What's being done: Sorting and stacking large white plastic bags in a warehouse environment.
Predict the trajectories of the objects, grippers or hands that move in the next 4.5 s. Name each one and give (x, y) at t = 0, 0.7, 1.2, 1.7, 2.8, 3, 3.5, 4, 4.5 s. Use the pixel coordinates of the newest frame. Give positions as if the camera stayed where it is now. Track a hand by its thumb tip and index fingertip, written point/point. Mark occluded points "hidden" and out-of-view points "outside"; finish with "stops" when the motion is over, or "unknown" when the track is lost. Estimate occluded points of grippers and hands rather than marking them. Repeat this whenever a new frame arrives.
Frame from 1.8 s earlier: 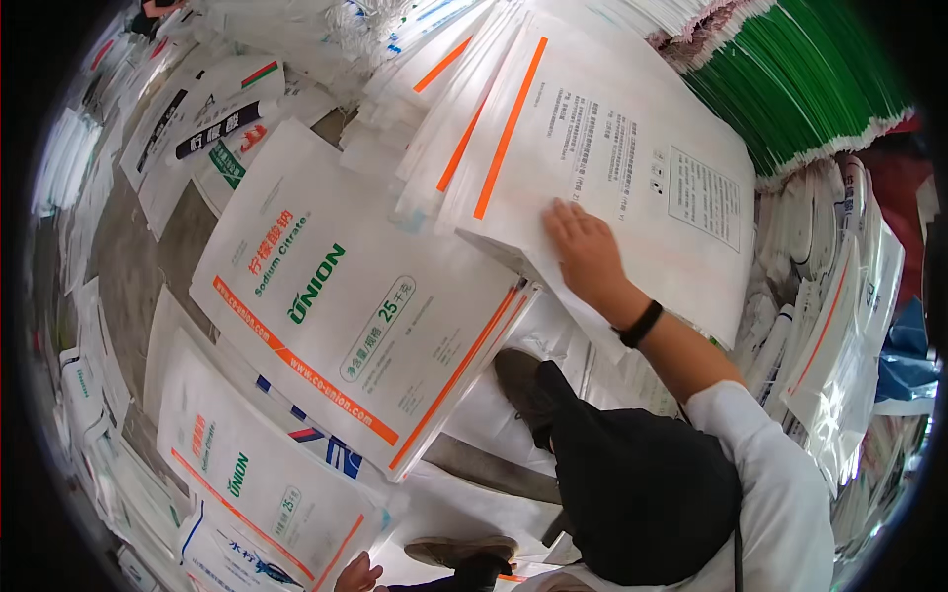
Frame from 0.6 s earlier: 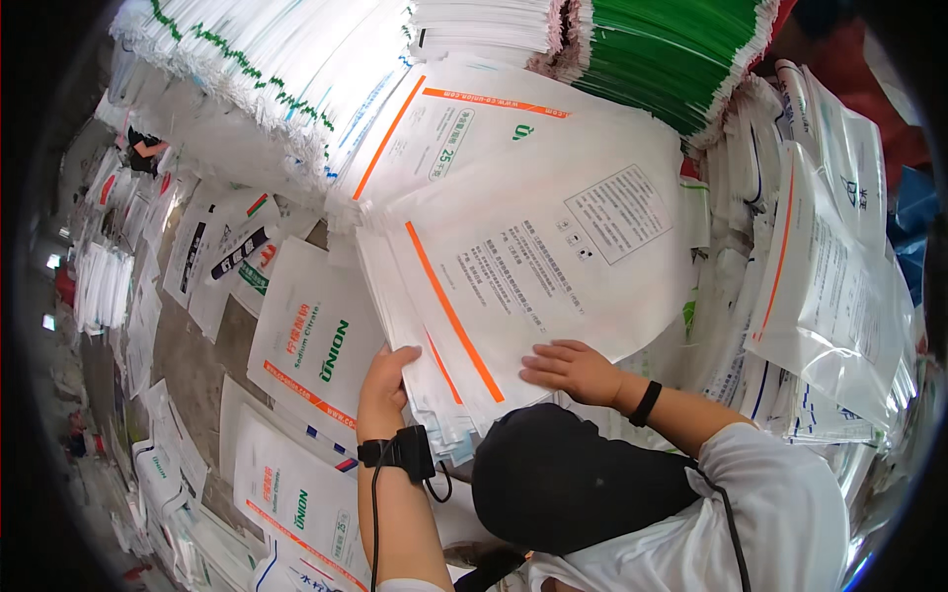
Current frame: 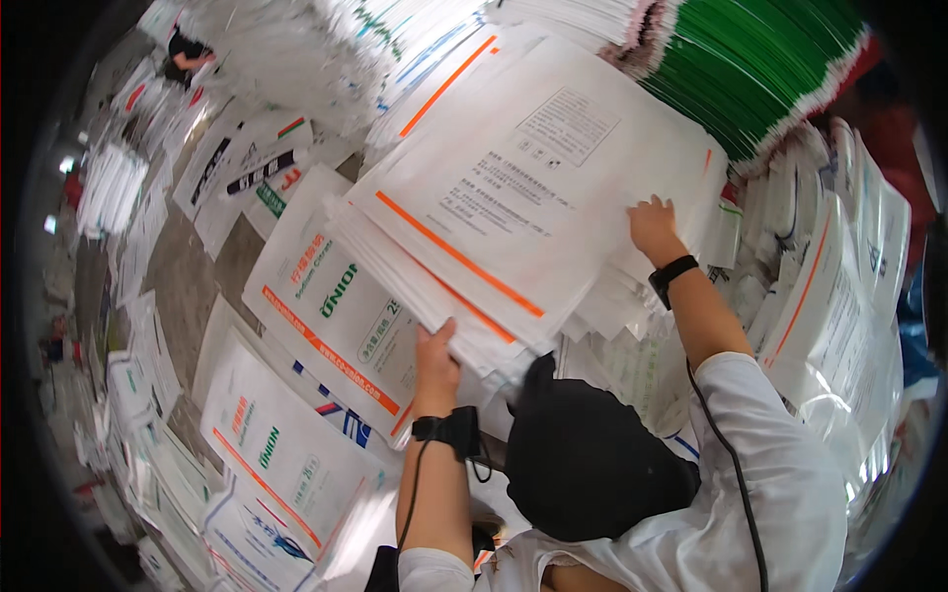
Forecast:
bundle of white bags with orange stripe: (526, 185) (531, 204) (523, 202) (525, 204) (532, 207) (527, 205) (526, 209) (527, 210) (530, 203)
left hand: (457, 320)/(441, 302) (467, 307)/(473, 298) (486, 313)/(486, 301) (491, 305)/(490, 294) (479, 304)/(483, 296) (474, 305)/(483, 295) (474, 304)/(485, 294) (464, 305)/(486, 296) (472, 301)/(491, 298)
right hand: (646, 224)/(629, 206) (535, 272)/(521, 248) (520, 307)/(484, 288) (512, 307)/(502, 279) (527, 290)/(518, 271) (511, 318)/(510, 292) (497, 315)/(491, 284) (507, 322)/(494, 293) (518, 302)/(510, 277)

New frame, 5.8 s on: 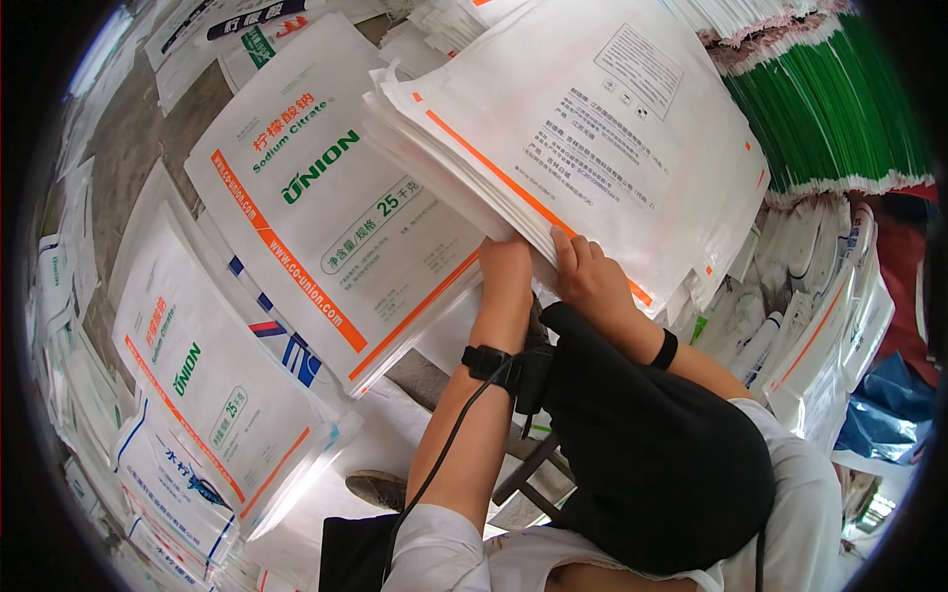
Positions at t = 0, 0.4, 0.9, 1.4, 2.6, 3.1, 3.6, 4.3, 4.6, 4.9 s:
bundle of white bags with orange stripe: (592, 141) (593, 138) (591, 137) (587, 143) (682, 68) hidden hidden outside outside outside
left hand: (527, 215)/(516, 211) (509, 217)/(518, 217) (521, 223)/(528, 220) (502, 226)/(520, 223) (523, 274)/(474, 229) unknown
right hand: (566, 267)/(560, 227) (567, 251)/(563, 213) (554, 243)/(559, 207) (540, 264)/(548, 222) (724, 137)/(710, 108) unknown

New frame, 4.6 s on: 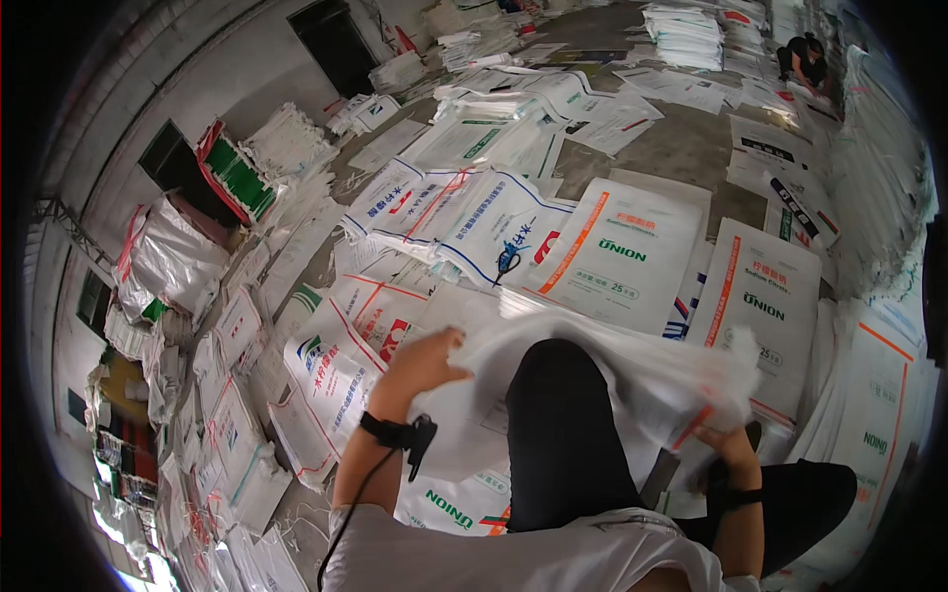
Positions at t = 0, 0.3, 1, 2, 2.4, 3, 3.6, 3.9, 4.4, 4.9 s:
bundle of white bags with orange stripe: (607, 348) (604, 341) (601, 355) (614, 354) (611, 360) (596, 342) (527, 357) (539, 354) (531, 351) (617, 343)
left hand: (466, 364)/(460, 340) (445, 364)/(435, 339) (446, 374)/(436, 357) (444, 369)/(447, 360) (452, 382)/(446, 381) (441, 386)/(437, 360) (428, 407)/(398, 361) (452, 428)/(418, 388) (420, 387)/(417, 369) (416, 360)/(423, 343)
right hand: (701, 430)/(705, 406) (715, 411)/(722, 381) (714, 391)/(718, 367) (739, 379)/(744, 359) (740, 378)/(746, 357) (744, 381)/(747, 365) (756, 383)/(759, 367) (764, 385)/(767, 372) (764, 395)/(768, 377) (731, 403)/(735, 385)

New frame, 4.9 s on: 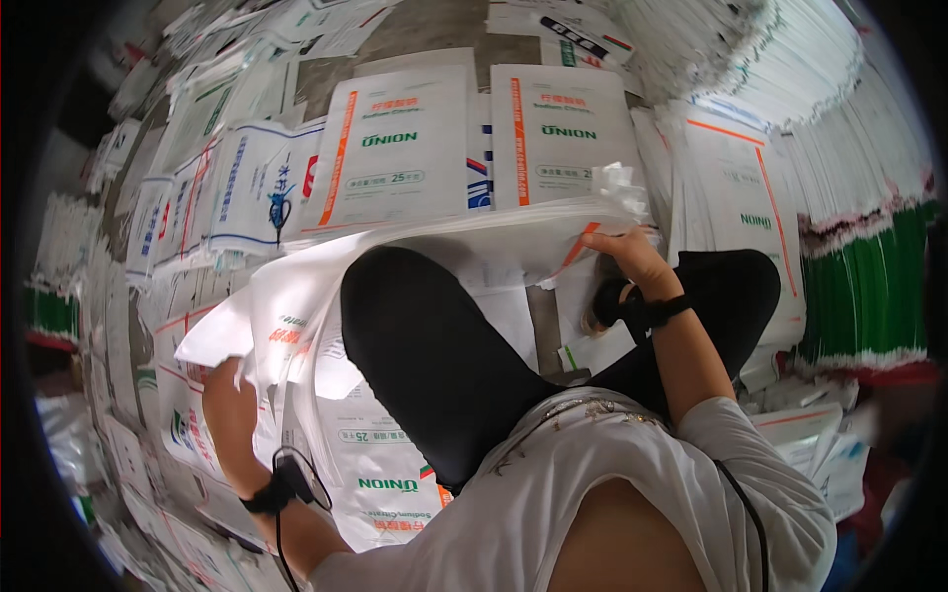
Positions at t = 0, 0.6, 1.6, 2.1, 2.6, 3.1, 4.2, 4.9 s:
bundle of white bags with orange stripe: (415, 237) (416, 242) (410, 253) (427, 246) (424, 250) (434, 228) (505, 220) (515, 217)
left hand: (236, 383)/(230, 360) (274, 385)/(264, 357) (297, 312)/(293, 317) (317, 359)/(312, 323) (272, 339)/(254, 310) (293, 381)/(276, 365) (488, 230)/(483, 205) (493, 214)/(485, 191)
right hand: (584, 241)/(579, 220) (576, 239)/(571, 214) (566, 244)/(562, 226) (564, 235)/(561, 214) (574, 236)/(565, 211) (559, 238)/(556, 226) (583, 239)/(600, 213) (556, 233)/(558, 216)

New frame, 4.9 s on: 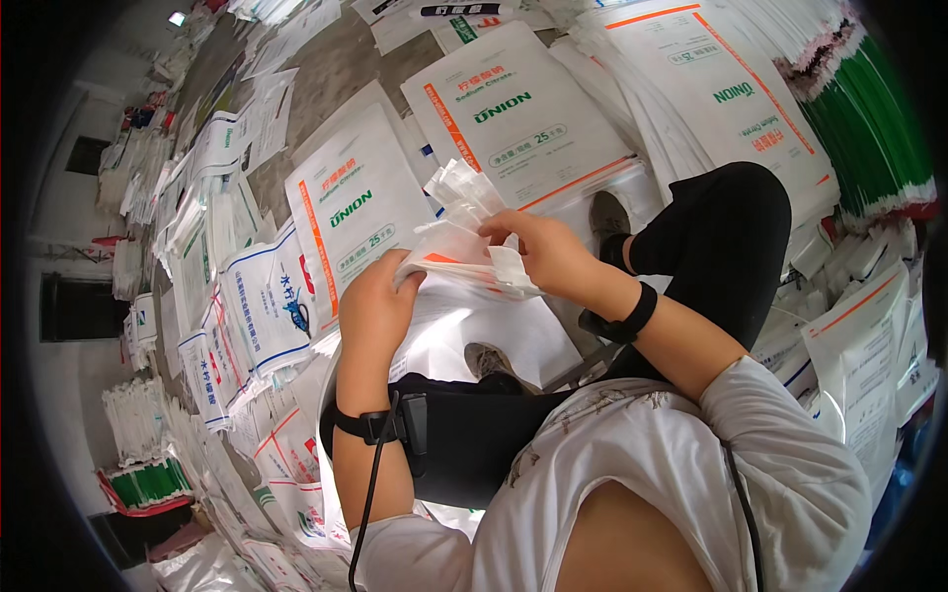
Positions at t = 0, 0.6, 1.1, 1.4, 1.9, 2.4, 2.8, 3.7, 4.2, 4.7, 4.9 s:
bundle of white bags with orange stripe: (444, 266) (452, 263) (461, 261) (464, 261) (467, 258) (467, 255) (476, 257) (474, 258) (483, 259) stops
left hand: (422, 277)/(407, 257) (423, 279)/(411, 255) (425, 275)/(416, 243) (432, 279)/(422, 243) unknown
right hand: (491, 258)/(488, 238) (506, 254)/(496, 244) (516, 250)/(507, 237) (500, 263)/(492, 250) (527, 238)/(520, 228) (522, 225)/(516, 211) (525, 208)/(500, 192) (522, 225)/(504, 212) (513, 224)/(502, 207) (509, 239)/(508, 230) (512, 226)/(511, 214)

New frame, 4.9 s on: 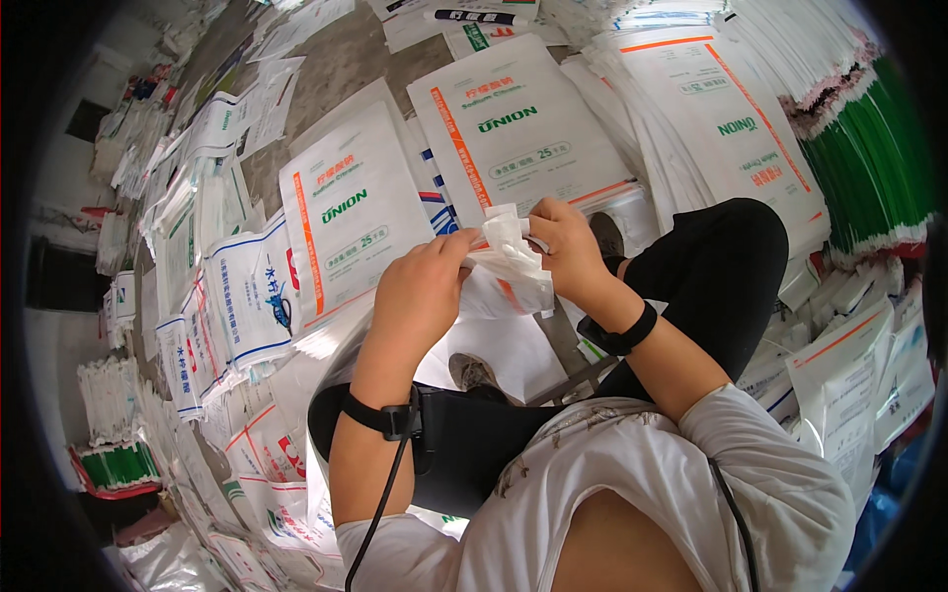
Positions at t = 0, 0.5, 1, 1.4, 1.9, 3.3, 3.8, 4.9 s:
bundle of white bags with orange stripe: (489, 274) (492, 254) (499, 256) (492, 256) (491, 255) (489, 248) (488, 248) (492, 266)
left hand: (466, 270)/(471, 236) (486, 264)/(472, 242) (502, 252)/(476, 235) (486, 240)/(461, 223) (480, 246)/(459, 227) (488, 240)/(467, 237) (485, 243)/(461, 231) (491, 256)/(477, 244)
right hand: (518, 241)/(518, 229) (491, 284)/(502, 193) (507, 268)/(523, 180) (514, 260)/(524, 199) (513, 245)/(513, 222) (507, 242)/(516, 221) (511, 243)/(518, 224) (491, 273)/(483, 218)

